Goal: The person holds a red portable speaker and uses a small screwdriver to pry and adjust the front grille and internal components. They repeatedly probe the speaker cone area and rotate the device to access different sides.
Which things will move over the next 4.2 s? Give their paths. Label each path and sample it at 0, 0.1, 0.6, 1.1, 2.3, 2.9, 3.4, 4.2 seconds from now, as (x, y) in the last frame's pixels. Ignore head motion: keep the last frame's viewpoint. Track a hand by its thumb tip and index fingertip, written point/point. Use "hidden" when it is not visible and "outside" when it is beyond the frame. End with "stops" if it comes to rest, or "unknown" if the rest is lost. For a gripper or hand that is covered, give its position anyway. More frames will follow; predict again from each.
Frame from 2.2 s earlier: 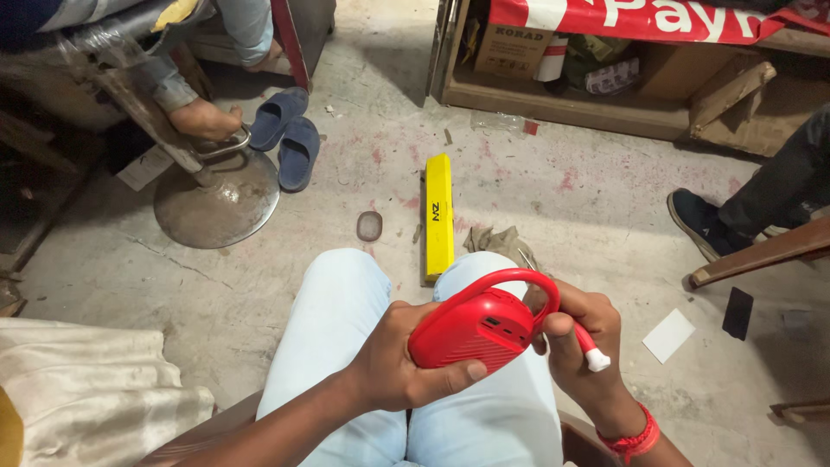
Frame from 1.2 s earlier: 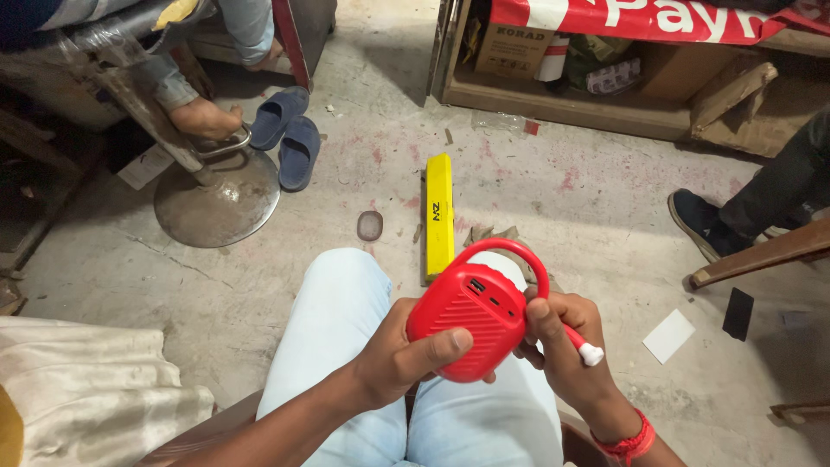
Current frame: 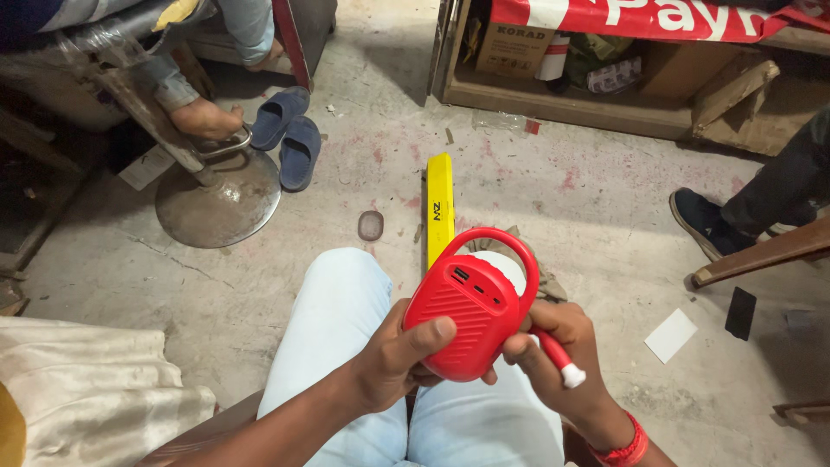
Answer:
red portable speaker: (464, 315) (458, 311) (437, 304) (473, 318) (464, 340) (463, 330) stops
small red screwdriver with white cap: (549, 346) (545, 354) (542, 338) (537, 327) (522, 327) (549, 307) (547, 314) (565, 296)
left hand: (442, 319)/(487, 334) (423, 299)/(481, 322) (398, 285)/(470, 323) (482, 359)/(479, 321) (453, 369)/(441, 326) (463, 366)/(448, 326) (463, 363)/(447, 325) (467, 359)/(467, 311)
right hand: (509, 340)/(517, 349) (496, 356)/(526, 354) (503, 345)/(529, 352) (489, 360)/(492, 320) (476, 363)/(473, 317) (502, 327)/(500, 311) (501, 320)/(512, 318) (523, 309)/(521, 298)

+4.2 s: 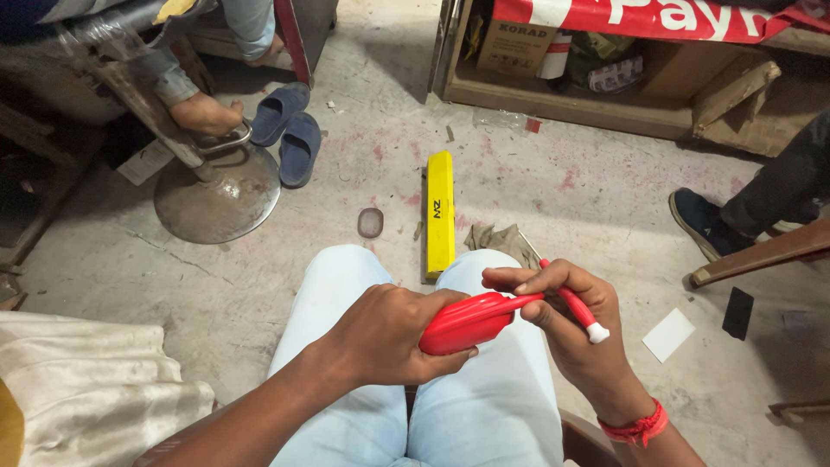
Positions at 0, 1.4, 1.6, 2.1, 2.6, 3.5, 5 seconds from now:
red portable speaker: (467, 323) (470, 325) (468, 323) (466, 318) (472, 335) (493, 327) (472, 313)
small red screwdriver with white cap: (567, 294) (533, 316) (536, 313) (535, 308) (525, 321) (553, 305) (534, 335)
left hand: (468, 357)/(468, 309) (484, 357)/(439, 324) (481, 372)/(448, 309) (484, 355)/(435, 322) (491, 367)/(450, 332) (491, 367)/(438, 341) (469, 312)/(477, 347)
right hand: (524, 308)/(523, 296) (486, 348)/(487, 301) (490, 345)/(488, 300) (506, 340)/(493, 288) (484, 351)/(474, 312) (506, 360)/(494, 285) (498, 306)/(478, 356)

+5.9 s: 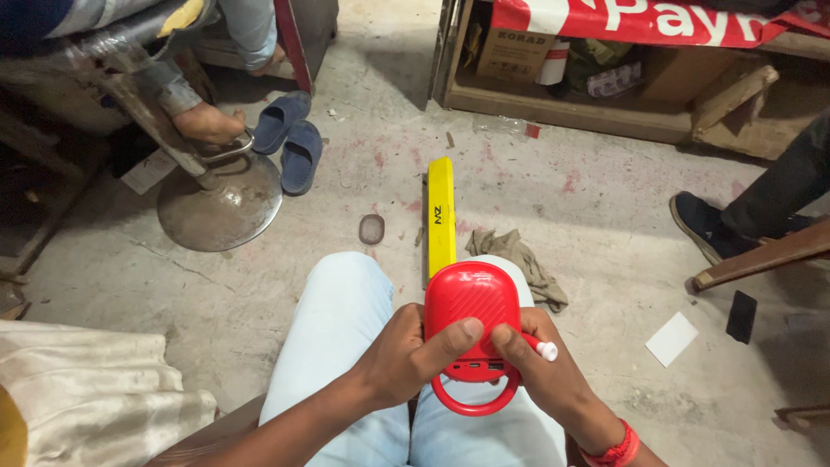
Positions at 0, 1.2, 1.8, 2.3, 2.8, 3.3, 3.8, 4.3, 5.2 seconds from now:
red portable speaker: (472, 320) (471, 325) (476, 330) (466, 305) (481, 310) (450, 294) (462, 298) (470, 299) (491, 298)
small red screwdriver with white cap: (530, 341) (528, 338) (532, 337) (527, 320) (549, 310) (577, 296) (517, 336) (520, 349) (563, 285)
left hand: (474, 328)/(480, 348) (476, 328)/(472, 352) (478, 336)/(463, 361) (472, 332)/(456, 334) (421, 282)/(436, 297) (440, 274)/(446, 314) (471, 331)/(471, 325) (483, 343)/(477, 332) (484, 341)/(455, 314)
right hand: (500, 330)/(501, 361) (493, 323)/(500, 355) (503, 333)/(487, 341) (476, 358)/(477, 300) (481, 335)/(502, 284) (516, 299)/(557, 262) (482, 332)/(458, 350) (469, 356)/(464, 353) (554, 282)/(532, 243)

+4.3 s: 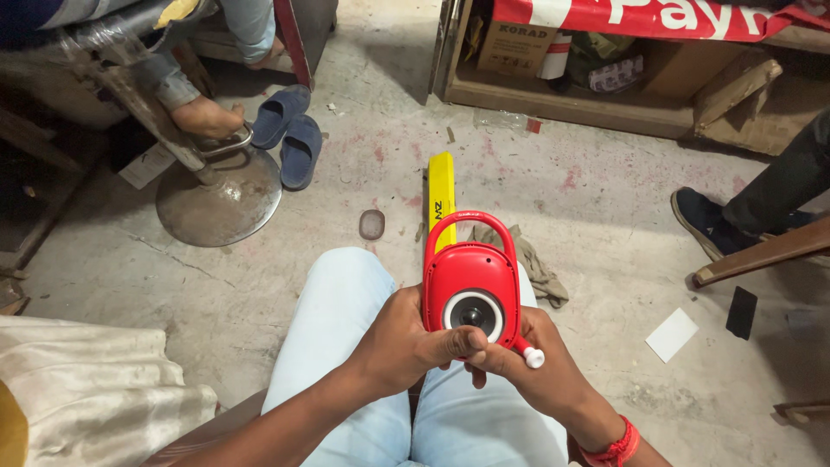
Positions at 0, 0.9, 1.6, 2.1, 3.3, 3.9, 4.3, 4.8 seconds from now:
red portable speaker: (471, 294) (492, 293) (479, 325) (486, 340) (473, 299) (470, 303) (475, 312) (489, 301)
small red screwdriver with white cap: (521, 345) (565, 281) (535, 325) (532, 332) (530, 314) (534, 318) (538, 329) (563, 297)
left hand: (484, 339)/(478, 328) (485, 337)/(456, 309) (495, 362)/(455, 286) (509, 370)/(466, 321) (467, 289)/(481, 293) (471, 289)/(469, 308) (448, 289)/(467, 306) (473, 329)/(483, 294)
right hand: (470, 352)/(465, 348) (556, 278)/(534, 239) (525, 348)/(493, 297) (542, 349)/(494, 305) (499, 302)/(476, 310) (502, 301)/(478, 321) (512, 318)/(477, 317) (541, 278)/(525, 265)

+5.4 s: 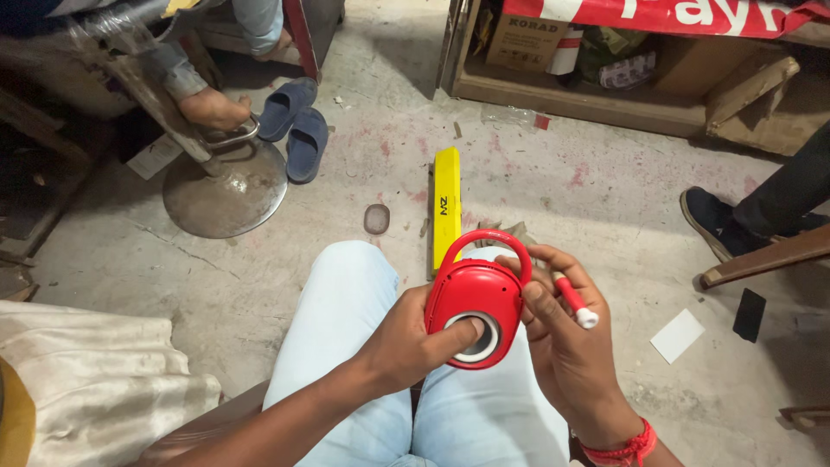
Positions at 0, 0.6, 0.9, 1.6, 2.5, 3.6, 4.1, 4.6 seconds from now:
red portable speaker: (475, 310) (474, 305) (474, 306) (472, 306) (473, 307) (483, 333) (482, 332) (490, 344)
small red screwdriver with white cap: (567, 291) (540, 307) (541, 307) (539, 306) (541, 307) (548, 336) (562, 323) (558, 320)
left hand: (476, 329)/(487, 311) (473, 323)/(485, 297) (476, 325)/(486, 298) (473, 324)/(484, 298) (476, 325)/(485, 296) (497, 384)/(479, 314) (481, 355)/(491, 313) (481, 331)/(504, 334)
right hand: (535, 289)/(532, 254) (501, 302)/(497, 274) (500, 305)/(495, 277) (500, 304)/(493, 275) (501, 304)/(494, 274) (488, 366)/(499, 308) (487, 373)/(529, 305) (500, 375)/(531, 307)

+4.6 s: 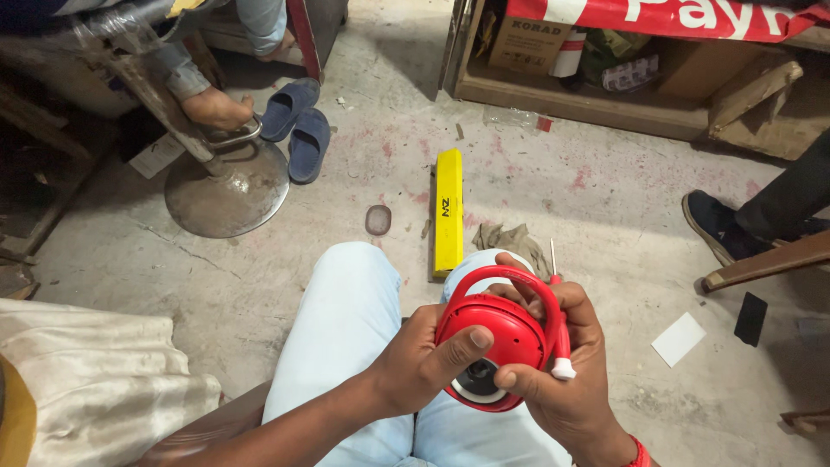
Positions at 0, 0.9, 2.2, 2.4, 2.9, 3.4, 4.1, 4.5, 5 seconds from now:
red portable speaker: (492, 348) (491, 352) (496, 369) (497, 368) (496, 370) (494, 363) (441, 348) (415, 353) (424, 385)
small red screwdriver with white cap: (560, 324) (558, 328) (554, 333) (555, 330) (551, 333) (557, 332) (570, 323) (558, 340) (529, 345)
left hand: (483, 334)/(505, 337) (491, 342)/(504, 346) (499, 358)/(505, 368) (500, 354)/(506, 367) (498, 355)/(505, 371) (494, 348)/(507, 361) (392, 283)/(471, 349) (395, 283)/(433, 389) (419, 309)/(440, 426)
right hand: (502, 378)/(533, 310) (497, 362)/(525, 314) (500, 379)/(520, 320) (505, 375)/(519, 315) (501, 374)/(500, 315) (503, 367)/(517, 315) (526, 378)/(528, 276) (484, 376)/(515, 292) (474, 382)/(477, 296)

